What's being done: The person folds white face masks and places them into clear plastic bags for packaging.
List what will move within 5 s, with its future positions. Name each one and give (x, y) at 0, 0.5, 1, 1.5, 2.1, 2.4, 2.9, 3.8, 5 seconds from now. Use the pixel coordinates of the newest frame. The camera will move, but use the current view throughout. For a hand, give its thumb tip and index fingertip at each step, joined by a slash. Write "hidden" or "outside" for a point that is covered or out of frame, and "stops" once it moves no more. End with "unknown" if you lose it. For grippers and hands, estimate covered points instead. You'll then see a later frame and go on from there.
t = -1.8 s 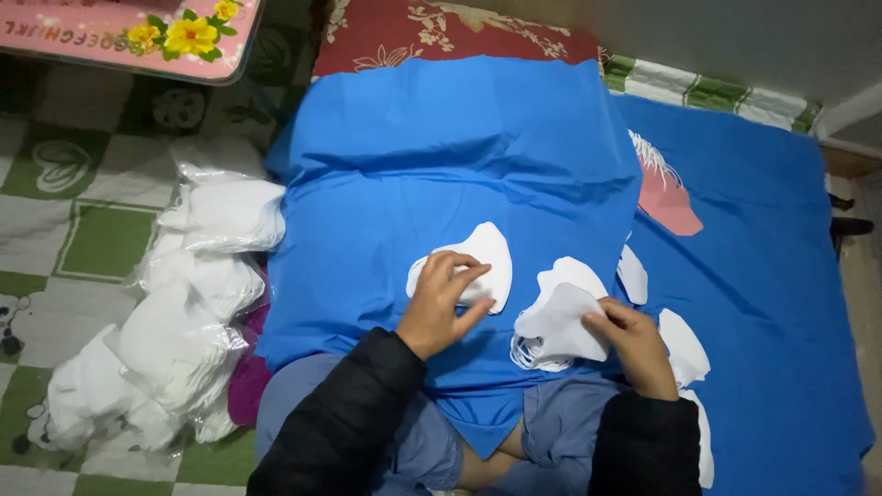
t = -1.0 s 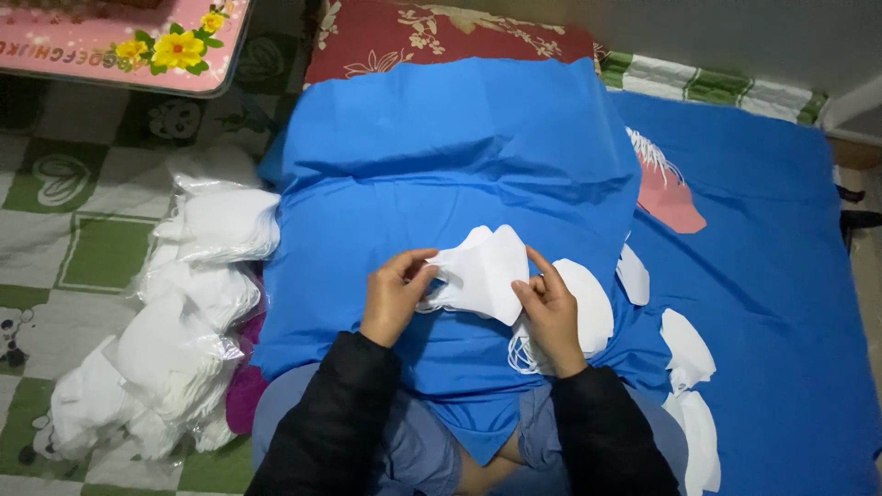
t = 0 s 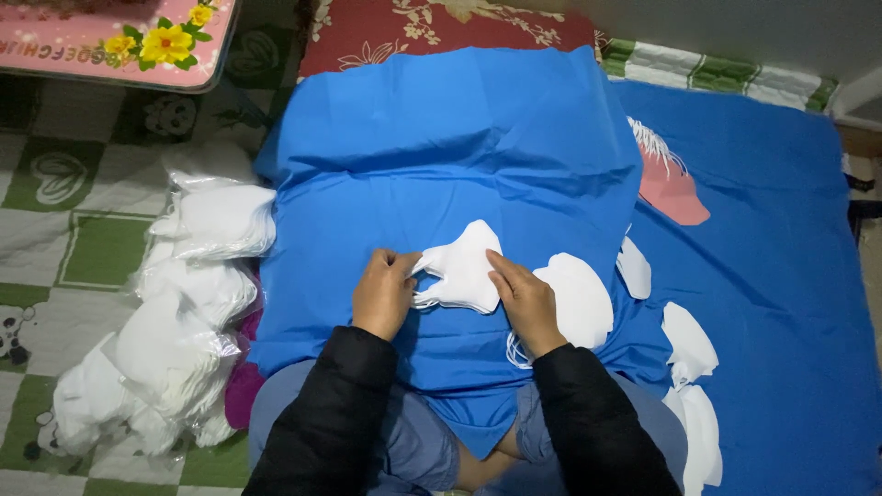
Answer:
white face mask: (579, 299) (579, 299) (579, 299) (534, 316) (496, 305) (472, 282) (458, 274) (457, 272) (464, 270)
white face mask: hidden hidden hidden hidden hidden hidden (573, 302) (573, 302) (547, 321)
left hand: (410, 280)/(417, 257) (419, 282)/(411, 255) (416, 267)/(420, 250) (415, 264)/(422, 252) (480, 314)/(483, 313) (441, 278)/(445, 265) (423, 273)/(422, 255) (406, 274)/(417, 258) (440, 273)/(435, 243)
right hand: (491, 274)/(488, 252) (504, 275)/(505, 245) (549, 323)/(572, 276) (558, 311)/(566, 265) (536, 300)/(537, 282) (519, 287)/(523, 259) (498, 276)/(496, 252) (492, 278)/(483, 257) (570, 317)/(573, 313)

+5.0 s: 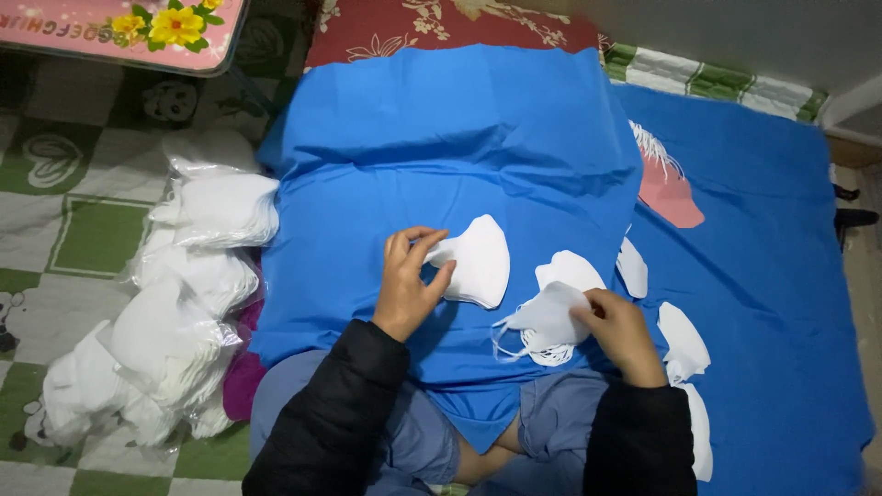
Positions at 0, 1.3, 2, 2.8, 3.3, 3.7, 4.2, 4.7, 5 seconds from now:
white face mask: (554, 316) (477, 258) (474, 258) (482, 253) stops
left hand: (453, 264)/(448, 234) (431, 259)/(433, 243) (431, 266)/(423, 238) (505, 428)/(492, 419) (523, 402)/(527, 389) (479, 397)/(474, 402) (510, 425)/(483, 410) (501, 305)/(503, 302) (511, 286)/(505, 246)
right hand: (576, 311)/(579, 309) (509, 256)/(514, 231) (503, 256)/(496, 237) (539, 263)/(538, 239) (561, 300)/(556, 276) (552, 326)/(547, 292) (590, 283)/(597, 263) (580, 289)/(597, 265) (587, 283)/(586, 277)

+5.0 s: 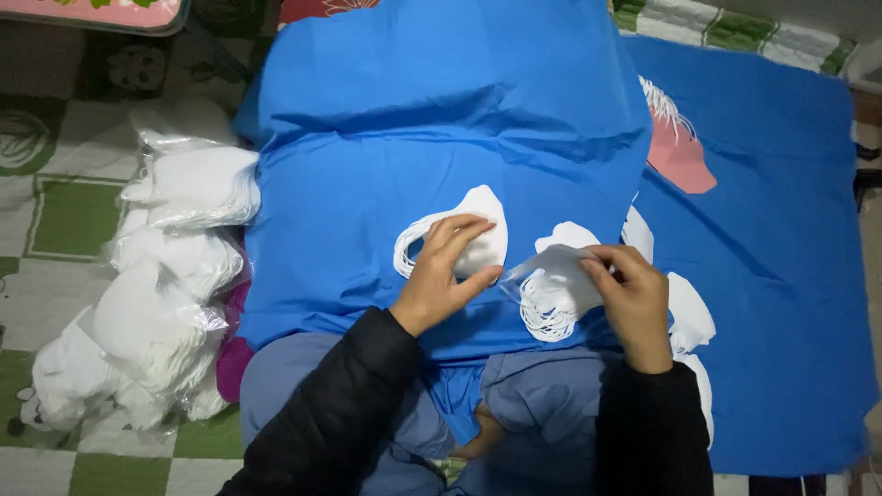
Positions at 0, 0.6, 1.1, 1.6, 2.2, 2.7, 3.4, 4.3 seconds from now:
white face mask: (562, 277) (480, 240) (466, 235) (464, 236) (466, 222) (466, 222) (466, 222) hidden
white face mask: hidden (578, 260) (578, 260) (578, 260) (578, 260) (563, 257) (509, 250) (464, 232)
left hand: (501, 270)/(494, 226) (431, 234)/(429, 217) (413, 236)/(414, 214) (407, 240)/(418, 219) (452, 240)/(456, 211) (494, 276)/(501, 271) (478, 261)/(477, 245) (424, 230)/(421, 208)
right hand: (585, 262)/(584, 256) (509, 233)/(508, 209) (497, 225)/(490, 211) (495, 227)/(486, 210) (583, 265)/(604, 233) (576, 264)/(594, 243) (550, 251)/(555, 219) (497, 238)/(494, 213)

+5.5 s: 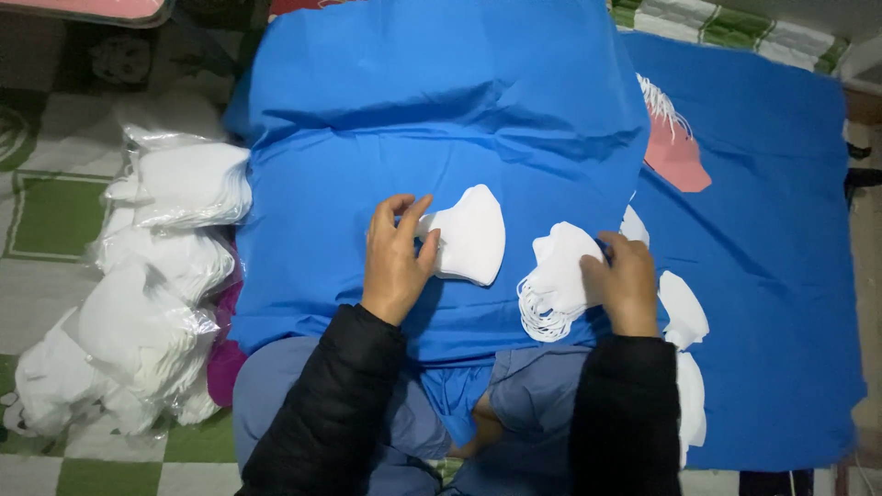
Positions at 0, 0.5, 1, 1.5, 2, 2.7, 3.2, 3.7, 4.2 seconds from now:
white face mask: (566, 262) (566, 262) (566, 262) (566, 262) (562, 264) (493, 235) (464, 239) stops
left hand: (435, 232)/(429, 198) (444, 236)/(441, 206) (443, 240)/(443, 210) (461, 249)/(466, 231) (462, 248)/(469, 231) (451, 242)/(445, 215) (413, 232)/(414, 213) (404, 239)/(409, 218) (405, 240)/(411, 221)
right hand: (583, 261)/(601, 240) (591, 258)/(604, 234) (574, 270)/(589, 241) (576, 269)/(592, 239) (577, 261)/(589, 251) (534, 239)/(546, 202) (497, 238)/(488, 221) (496, 241)/(475, 227) (497, 243)/(477, 226)

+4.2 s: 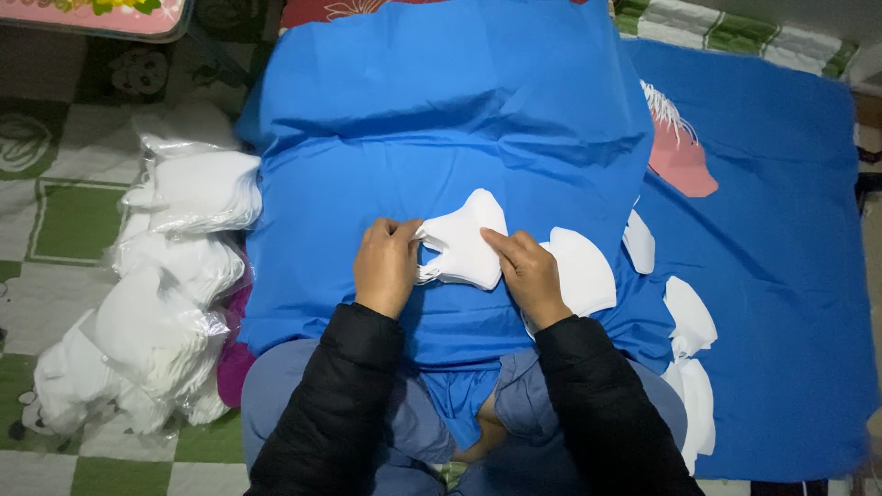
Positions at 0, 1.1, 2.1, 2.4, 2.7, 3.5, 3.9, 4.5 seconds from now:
white face mask: (580, 270) (580, 270) (553, 289) (508, 264) (471, 242) (464, 240) hidden hidden
stack of white face masks: (463, 245) (463, 245) (463, 245) (463, 245) (463, 245) (448, 242) (452, 256) (447, 278)
left hand: (410, 244)/(416, 225) (437, 235)/(442, 210) (512, 299)/(501, 230) (456, 254)/(460, 243) (418, 230)/(426, 219) (447, 239)/(425, 207) (461, 263)/(434, 206) (465, 281)/(467, 253)
right hand: (501, 248)/(482, 230) (569, 267)/(571, 226) (574, 279)/(568, 265) (546, 255)/(550, 224) (509, 238)/(521, 199) (502, 236)/(518, 205) (480, 282)/(495, 232) (486, 308)/(505, 240)

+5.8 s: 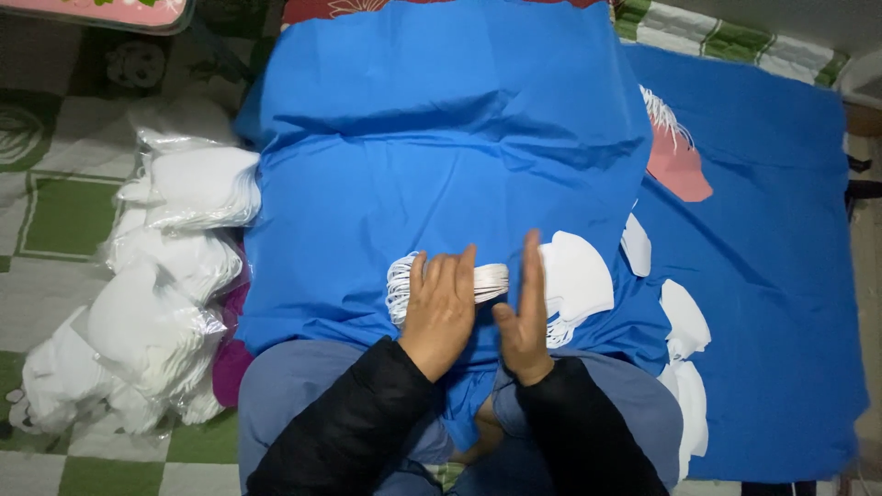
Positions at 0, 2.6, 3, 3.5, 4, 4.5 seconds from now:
clear plastic bag: hidden hidden (587, 181) (470, 161) (404, 179) (433, 186)
left hand: (458, 288)/(469, 241) (459, 287)/(437, 274) (466, 263)/(464, 220) (422, 231)/(415, 213) (420, 241)/(430, 197) (410, 226)/(411, 184)

